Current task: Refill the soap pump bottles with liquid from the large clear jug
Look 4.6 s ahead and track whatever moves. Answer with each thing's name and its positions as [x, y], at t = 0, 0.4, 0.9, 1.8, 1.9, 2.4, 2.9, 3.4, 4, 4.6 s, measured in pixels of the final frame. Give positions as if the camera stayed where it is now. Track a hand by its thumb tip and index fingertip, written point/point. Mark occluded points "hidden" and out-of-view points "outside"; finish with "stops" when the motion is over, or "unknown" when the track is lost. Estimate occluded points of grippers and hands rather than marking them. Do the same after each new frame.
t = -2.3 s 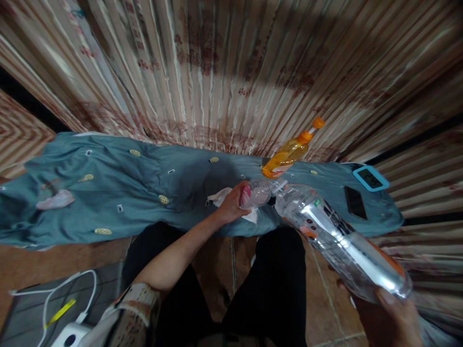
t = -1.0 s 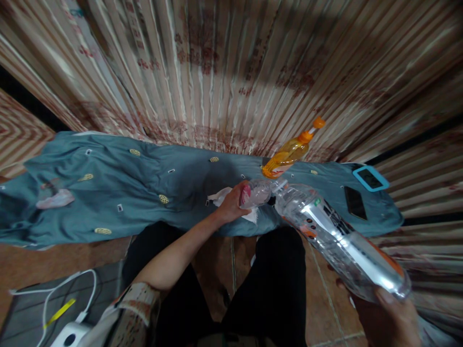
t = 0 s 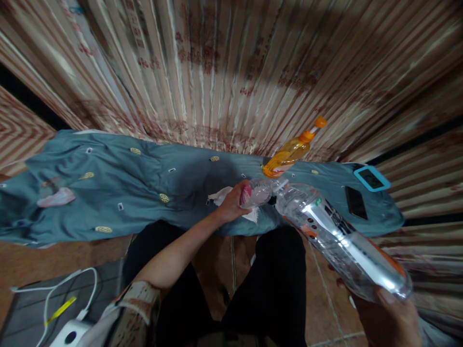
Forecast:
large clear plastic jug with silver and orange label: [343, 241] [343, 241] [343, 241] [322, 233] [322, 233] [320, 232] [323, 233] [327, 235] [331, 237] [334, 239]
right hand: [370, 276]/[365, 244] [370, 276]/[366, 246] [370, 277]/[365, 244] [359, 268]/[339, 247] [359, 268]/[340, 246] [357, 265]/[338, 245] [359, 265]/[340, 244] [360, 270]/[349, 248] [375, 276]/[357, 247] [372, 274]/[356, 246]

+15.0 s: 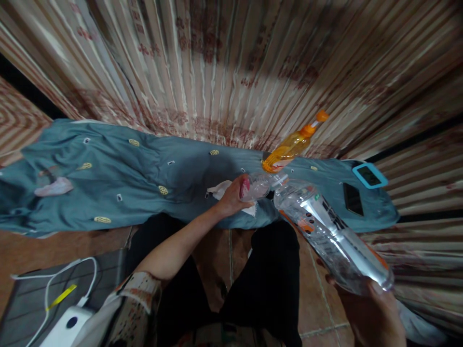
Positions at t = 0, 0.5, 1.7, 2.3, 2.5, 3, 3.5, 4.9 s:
large clear plastic jug with silver and orange label: [332, 235] [319, 232] [319, 243] [326, 244] stops
right hand: [365, 273]/[354, 242] [352, 270]/[340, 243] [345, 287]/[342, 256] [349, 289]/[352, 260] [349, 287]/[356, 258] [353, 288]/[362, 257] [355, 290]/[362, 258] [349, 287]/[359, 258]

